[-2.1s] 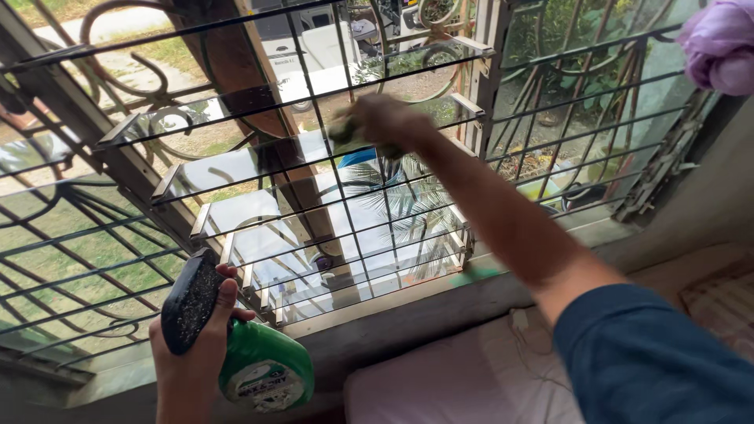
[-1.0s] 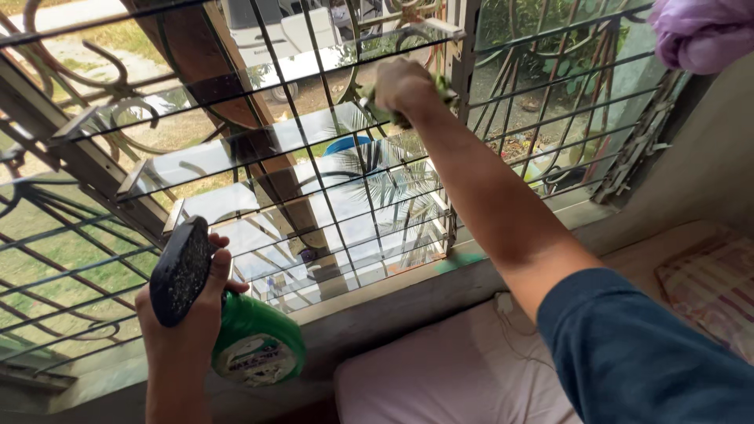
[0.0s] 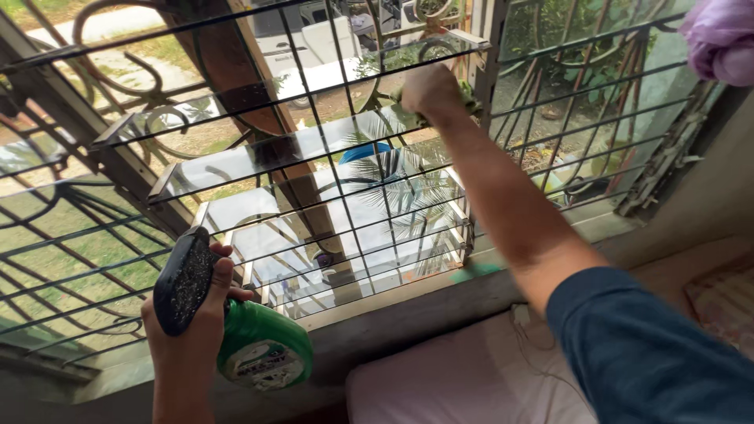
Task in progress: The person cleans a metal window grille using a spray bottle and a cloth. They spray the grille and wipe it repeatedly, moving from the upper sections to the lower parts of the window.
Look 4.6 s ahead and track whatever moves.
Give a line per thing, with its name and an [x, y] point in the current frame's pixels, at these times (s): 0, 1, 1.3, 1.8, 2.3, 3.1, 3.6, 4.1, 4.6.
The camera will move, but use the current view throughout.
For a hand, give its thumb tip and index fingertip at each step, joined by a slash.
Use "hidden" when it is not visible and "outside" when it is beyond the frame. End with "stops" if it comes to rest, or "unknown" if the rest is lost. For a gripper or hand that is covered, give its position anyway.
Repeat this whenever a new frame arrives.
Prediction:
green spray bottle with black trigger: [246, 330] [249, 328] [254, 324] [213, 317] [110, 293] [99, 271] [103, 275] [102, 275] [110, 277]
olive green cloth: [426, 104] [375, 120] [403, 106] [405, 101] [384, 111] [157, 177] [390, 103] [162, 163] [240, 150]
left hand: [227, 257]/[225, 249] [230, 258]/[226, 250] [227, 253]/[221, 244] [184, 245]/[169, 230] [99, 236]/[78, 204] [85, 209]/[59, 168] [92, 208]/[79, 172] [86, 210]/[70, 171] [93, 211]/[75, 167]
right hand: [400, 98]/[412, 92] [377, 122]/[361, 107] [390, 108]/[395, 96] [388, 101]/[395, 98] [373, 114]/[358, 105] [163, 182]/[133, 181] [359, 103]/[373, 94] [140, 178]/[139, 162] [238, 156]/[231, 156]

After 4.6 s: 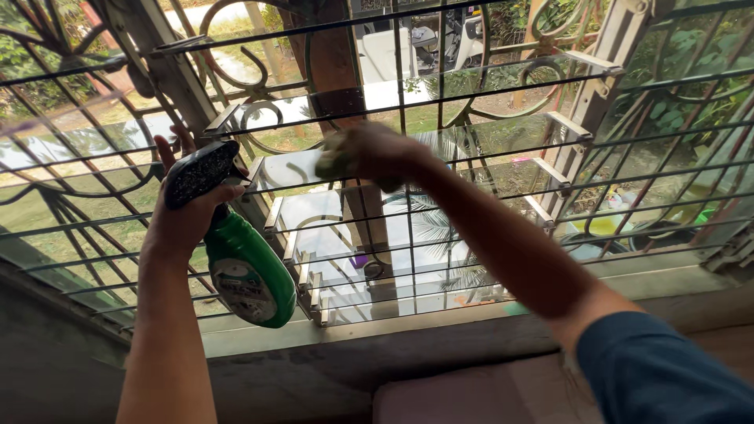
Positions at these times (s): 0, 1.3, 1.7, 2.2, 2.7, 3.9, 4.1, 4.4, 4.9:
green spray bottle with black trigger: [239, 251] [238, 250] [231, 252] [231, 261] [239, 257] [259, 254] [314, 288] [437, 347] [464, 351]
olive green cloth: [351, 160] [275, 172] [295, 175] [524, 150] [334, 178] [518, 179] [515, 178] [509, 207] [535, 272]
left hand: [239, 193]/[234, 157] [236, 191]/[232, 159] [231, 194]/[227, 162] [237, 207]/[237, 187] [245, 200]/[242, 189] [262, 200]/[249, 173] [317, 238]/[308, 196] [455, 313]/[459, 277] [474, 321]/[469, 278]
right hand: [349, 165]/[342, 164] [267, 179]/[262, 172] [296, 184]/[291, 176] [504, 150]/[513, 148] [329, 182]/[322, 182] [537, 159]/[524, 159] [540, 157]/[528, 162] [536, 193]/[518, 186] [572, 275]/[541, 239]

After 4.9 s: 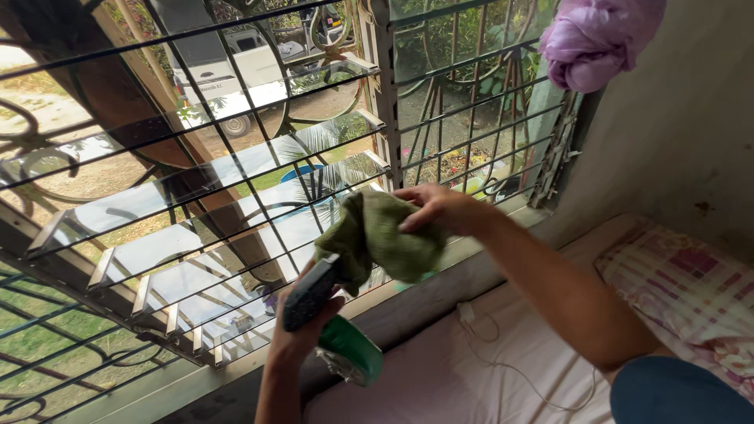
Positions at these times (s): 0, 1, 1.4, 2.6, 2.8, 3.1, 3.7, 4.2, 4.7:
green spray bottle with black trigger: [337, 334] [290, 312] [282, 322] [308, 295] [355, 286] [429, 258] [488, 216] [492, 217] [438, 210]
olive green cloth: [379, 238] [335, 285] [357, 290] [389, 302] [436, 302] [493, 278] [526, 270] [532, 268] [519, 250]
left hand: [340, 303]/[326, 263] [318, 288]/[312, 274] [319, 314]/[317, 275] [348, 323]/[344, 292] [382, 326]/[375, 305] [426, 286]/[411, 295] [452, 241]/[430, 251] [461, 253]/[435, 248] [438, 264]/[442, 258]
right hand: [404, 231]/[378, 207] [331, 273]/[323, 256] [360, 227]/[356, 227] [381, 276]/[370, 263] [426, 271]/[415, 250] [493, 258]/[486, 236] [529, 245]/[522, 224] [532, 244]/[524, 222] [527, 233]/[522, 211]

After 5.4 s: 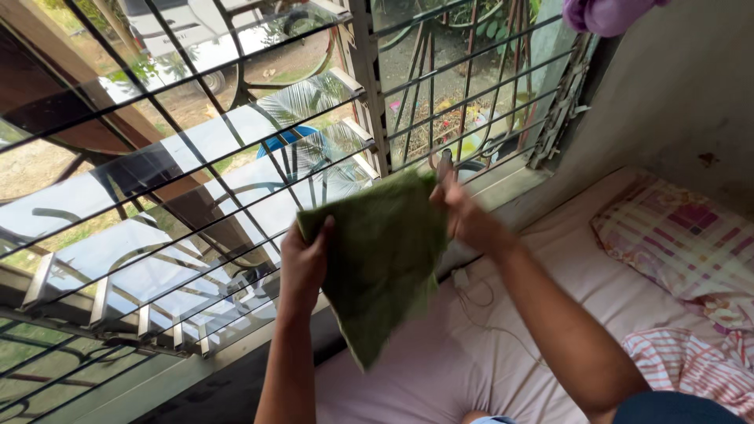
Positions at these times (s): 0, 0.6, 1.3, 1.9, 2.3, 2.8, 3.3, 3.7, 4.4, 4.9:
olive green cloth: [377, 259] [353, 280] [342, 263] [356, 287] [341, 267] [355, 251] [351, 271] [404, 195] [152, 161] [266, 96]
left hand: [331, 225]/[332, 227] [313, 267]/[269, 240] [303, 260]/[301, 258] [315, 276]/[306, 262] [314, 290]/[304, 270] [312, 266]/[317, 262] [351, 269]/[315, 261] [354, 280]/[329, 263] [244, 304]/[222, 290] [242, 292]/[224, 282]
right hand: [430, 213]/[423, 193] [384, 247]/[382, 198] [382, 232]/[382, 223] [378, 254]/[369, 227] [382, 246]/[373, 228] [383, 208]/[382, 200] [405, 254]/[367, 278] [413, 172]/[407, 163] [137, 174]/[132, 169] [216, 104]/[225, 108]

